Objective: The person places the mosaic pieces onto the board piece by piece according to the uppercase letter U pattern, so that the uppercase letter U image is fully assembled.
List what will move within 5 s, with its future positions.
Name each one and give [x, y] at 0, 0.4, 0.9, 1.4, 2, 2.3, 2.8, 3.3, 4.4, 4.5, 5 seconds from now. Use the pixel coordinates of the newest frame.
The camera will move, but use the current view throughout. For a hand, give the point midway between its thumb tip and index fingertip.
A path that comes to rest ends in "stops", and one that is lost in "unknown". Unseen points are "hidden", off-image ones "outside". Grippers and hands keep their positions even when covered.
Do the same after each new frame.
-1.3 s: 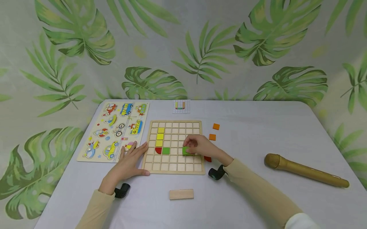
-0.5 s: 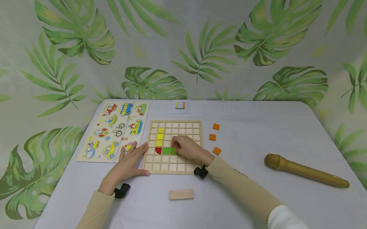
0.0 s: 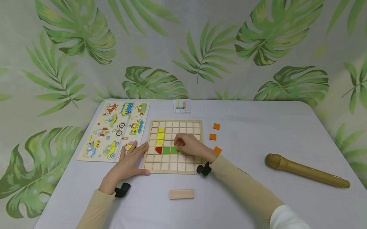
red quarter-circle tile: [208, 158] [208, 158] [208, 158] [208, 158] [208, 157] [209, 158] [209, 158] [204, 152] [182, 150] stops
right hand: [179, 146] [196, 142] [213, 142] [214, 148] [210, 157] [211, 158] [211, 158] [206, 150] [183, 148] [183, 148] [185, 145]

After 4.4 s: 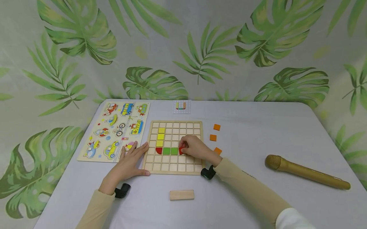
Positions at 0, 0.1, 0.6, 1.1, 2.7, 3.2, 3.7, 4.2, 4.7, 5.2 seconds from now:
orange square tile: [218, 151] [218, 151] [218, 151] [218, 151] [217, 152] [215, 152] [206, 148] [194, 145] [184, 144] [182, 144]
right hand: [183, 149] [184, 149] [185, 145] [203, 140] [218, 152] [217, 152] [208, 145] [195, 141] [184, 140] [184, 141]

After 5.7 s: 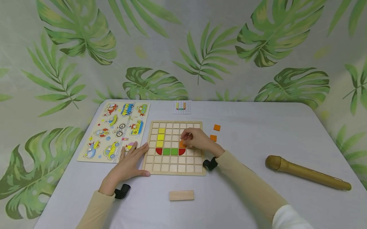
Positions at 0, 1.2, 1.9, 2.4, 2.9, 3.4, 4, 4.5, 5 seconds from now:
orange square tile: [213, 138] [213, 138] [213, 137] [212, 139] [196, 137] [183, 137] stops
right hand: [185, 140] [217, 134] [215, 137] [214, 137] [197, 133] [184, 134] [186, 134] [204, 127] [217, 124]

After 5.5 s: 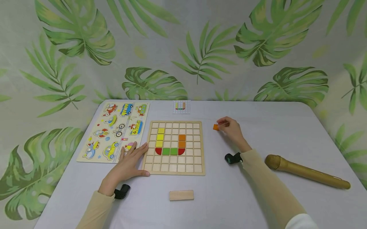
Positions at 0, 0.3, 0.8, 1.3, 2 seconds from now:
orange square tile: [216, 127] [216, 127] [216, 128] [209, 128] [186, 130]
right hand: [220, 124] [219, 125] [218, 127] [211, 125] [187, 128]

